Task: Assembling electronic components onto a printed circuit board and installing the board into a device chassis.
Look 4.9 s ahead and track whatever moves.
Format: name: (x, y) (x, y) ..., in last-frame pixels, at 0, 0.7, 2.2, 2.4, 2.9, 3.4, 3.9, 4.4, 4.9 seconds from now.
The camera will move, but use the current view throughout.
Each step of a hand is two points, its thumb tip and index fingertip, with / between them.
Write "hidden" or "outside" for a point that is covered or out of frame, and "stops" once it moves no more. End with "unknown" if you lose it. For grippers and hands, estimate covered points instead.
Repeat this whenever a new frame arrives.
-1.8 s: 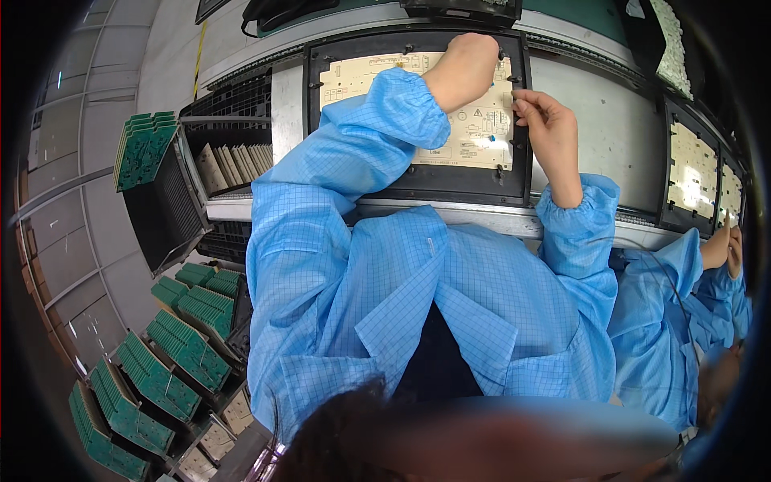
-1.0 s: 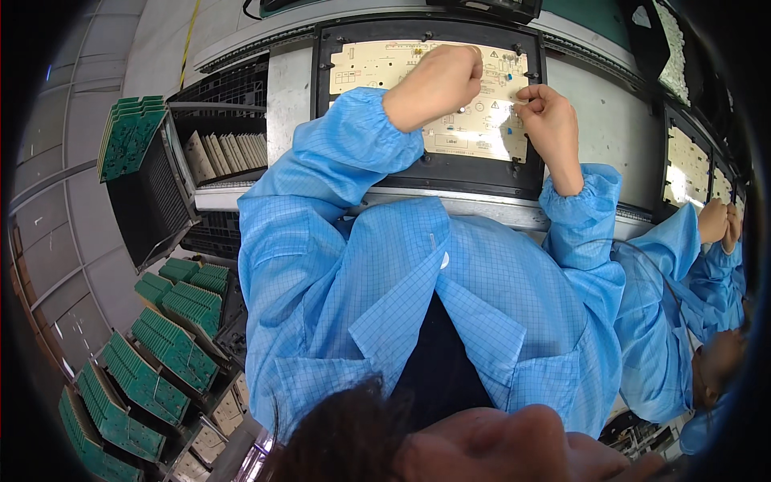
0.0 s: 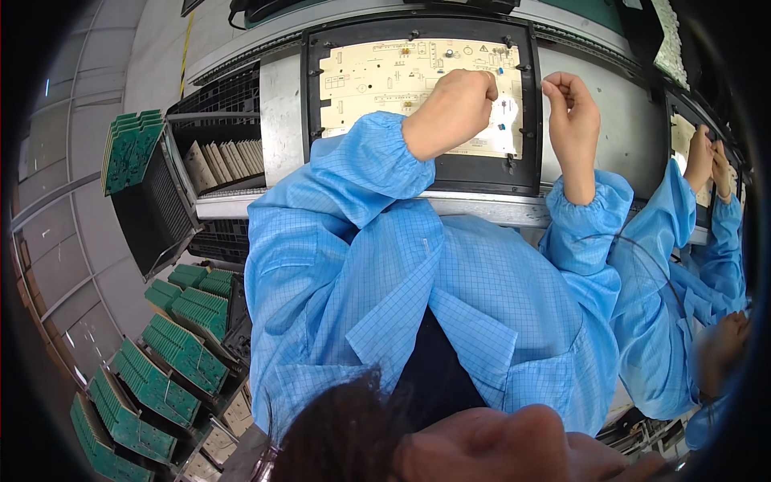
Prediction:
black carrier tray: (420, 104) (420, 104) (420, 104) (420, 104) (420, 104) (420, 104) (420, 104) (420, 104) (467, 107)
cream printed circuit board: (420, 95) (420, 95) (420, 95) (420, 95) (420, 95) (420, 95) (420, 95) (420, 95) (466, 99)
left hand: (487, 97)/(489, 92) (496, 105)/(494, 102) (479, 74)/(482, 72) (496, 90)/(503, 89) (513, 105)/(512, 98) (518, 113)/(517, 104) (474, 72)/(476, 67) outside (338, 120)/(349, 116)
right hand: (549, 82)/(548, 79) (530, 104)/(530, 94) (549, 101)/(550, 93) (557, 101)/(555, 93) (563, 102)/(562, 94) (563, 102)/(560, 94) (497, 89)/(496, 78) (504, 73)/(503, 68) (506, 103)/(484, 85)

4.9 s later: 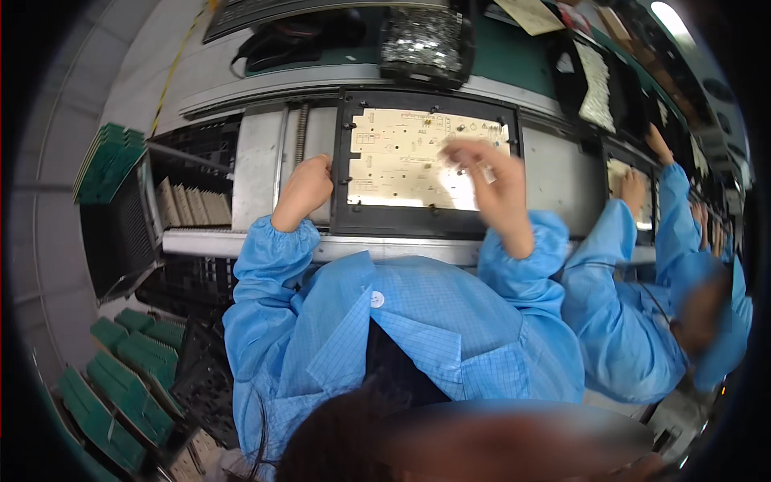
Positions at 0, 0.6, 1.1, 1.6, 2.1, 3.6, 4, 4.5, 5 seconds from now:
black carrier tray: (426, 164) (460, 157) stops
cream printed circuit board: (426, 158) (462, 156) stops
black carrier tray: (207, 371) (207, 371) (204, 359) (181, 372) (197, 202) (294, 162) stops
cream printed circuit board: hidden hidden hidden hidden hidden (108, 163) (85, 191) (250, 133) (282, 98)
left hand: (320, 172)/(327, 169) (297, 161)/(297, 131) (223, 402)/(229, 415) (188, 395)/(183, 404) (135, 331)/(143, 276) (122, 133)/(103, 148) (94, 202)/(92, 200) (177, 128)/(178, 115) (204, 112)/(201, 98)
right hand: (467, 152)/(453, 140) (326, 205)/(320, 199) (252, 239)/(250, 238) (221, 295)/(207, 283) (261, 201)/(255, 164) (406, 157)/(408, 139) (360, 150)/(361, 128) (305, 112)/(324, 58) (350, 103)/(371, 69)

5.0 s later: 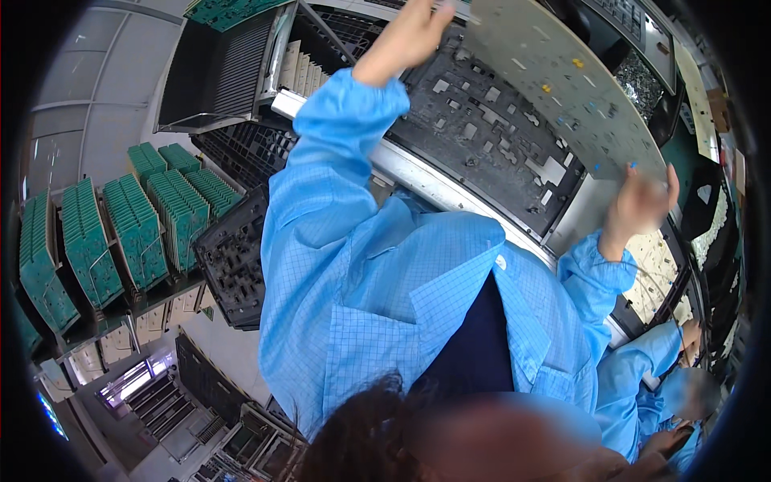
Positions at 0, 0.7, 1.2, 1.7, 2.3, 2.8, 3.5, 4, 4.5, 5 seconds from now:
cream printed circuit board: (566, 90) (525, 104) (503, 121) stops
left hand: (457, 22)/(455, 2) (445, 38)/(450, 11) (437, 56)/(454, 35) (470, 142)/(492, 110) (466, 172)/(474, 160) (465, 157)/(479, 156) (414, 128)/(411, 116) (417, 100)/(416, 92) (422, 92)/(425, 82) (452, 59)/(446, 48)
right hand: (630, 165)/(669, 163) (604, 144)/(628, 119) (578, 156)/(597, 128) (588, 182)/(592, 163) (563, 203)/(568, 194) (542, 204)/(547, 211) (595, 178)/(596, 159) (591, 156)/(592, 153) (598, 141)/(605, 133) (581, 117)/(589, 115)

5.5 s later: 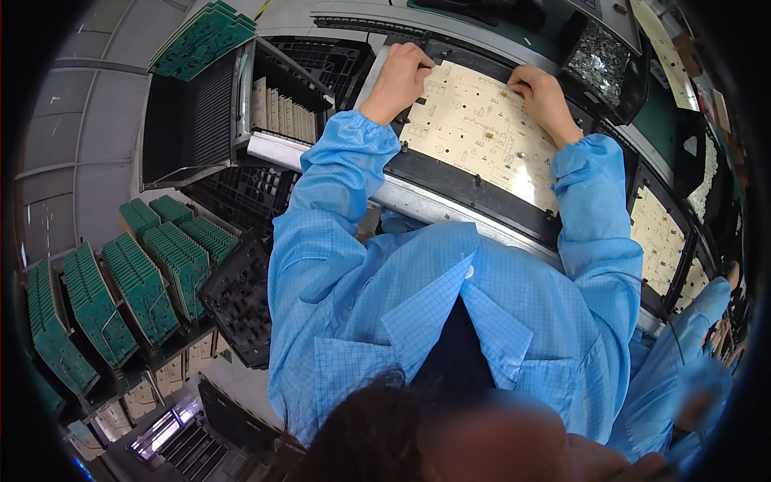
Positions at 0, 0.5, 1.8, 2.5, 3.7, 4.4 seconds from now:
left hand: (428, 71)/(428, 65) (406, 68)/(417, 56) (396, 79)/(400, 59) (404, 81)/(404, 62) (525, 143)/(529, 137) (535, 117)/(533, 113)
right hand: (515, 85)/(513, 80) (450, 55)/(452, 51) (553, 52)/(557, 48) (579, 51)/(577, 42) (554, 142)/(550, 136) (574, 160)/(567, 153)

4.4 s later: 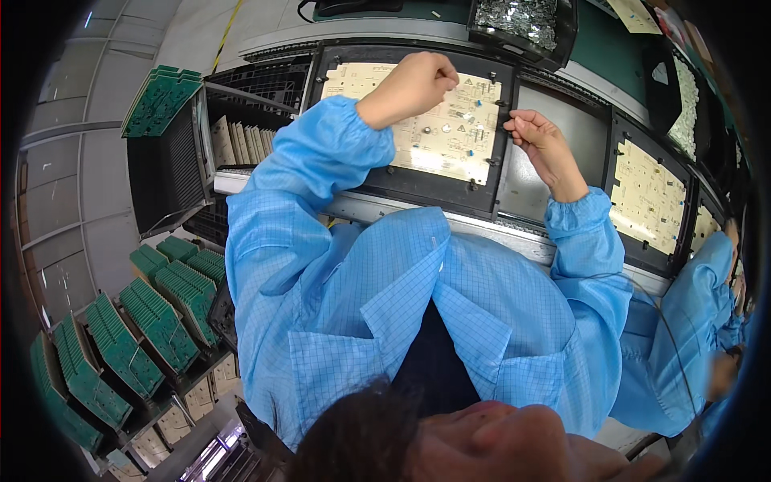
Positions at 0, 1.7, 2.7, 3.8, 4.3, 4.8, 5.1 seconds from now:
left hand: (451, 85)/(451, 82) (457, 111)/(458, 104) (471, 77)/(471, 72) (462, 112)/(467, 105) (468, 113)/(470, 110) (466, 123)/(471, 118) (467, 127)/(472, 125)
right hand: (517, 119)/(509, 114) (495, 87)/(492, 75) (482, 124)/(484, 122) (501, 84)/(503, 72) (500, 83)/(500, 68) (511, 16)/(511, 15) (501, 18)/(500, 21)

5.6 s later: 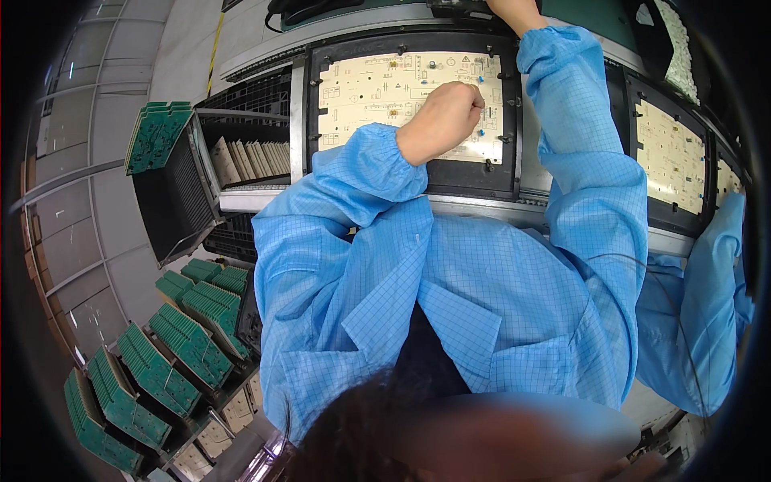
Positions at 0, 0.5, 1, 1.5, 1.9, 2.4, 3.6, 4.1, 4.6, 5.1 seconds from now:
black carrier tray: (411, 112) (411, 112) (411, 112) (411, 112) (411, 112) (411, 112) (416, 113) (377, 117) (323, 143) (323, 143)
cream printed circuit board: (411, 105) (411, 105) (411, 105) (411, 105) (411, 105) (411, 105) (418, 107) (379, 111) (325, 145) (325, 145)
black carrier tray: (248, 307) (248, 307) (248, 307) (248, 307) (248, 307) (248, 307) (248, 307) (248, 307) (248, 307) (203, 325)
left hand: (475, 111)/(476, 109) (453, 105)/(453, 96) (452, 107)/(450, 103) (449, 103)/(451, 97) (478, 108)/(479, 101) (483, 110)/(483, 105) (309, 156)/(323, 139) (326, 150)/(339, 137) (223, 309)/(220, 326) (246, 340)/(249, 348)
right hand: outside (494, 0)/outside (503, 110)/(501, 100) (505, 104)/(505, 95) (496, 94)/(495, 87) (516, 108)/(514, 101) (490, 128)/(500, 123) (378, 146)/(381, 129) (294, 166)/(293, 155) (281, 173)/(280, 164)

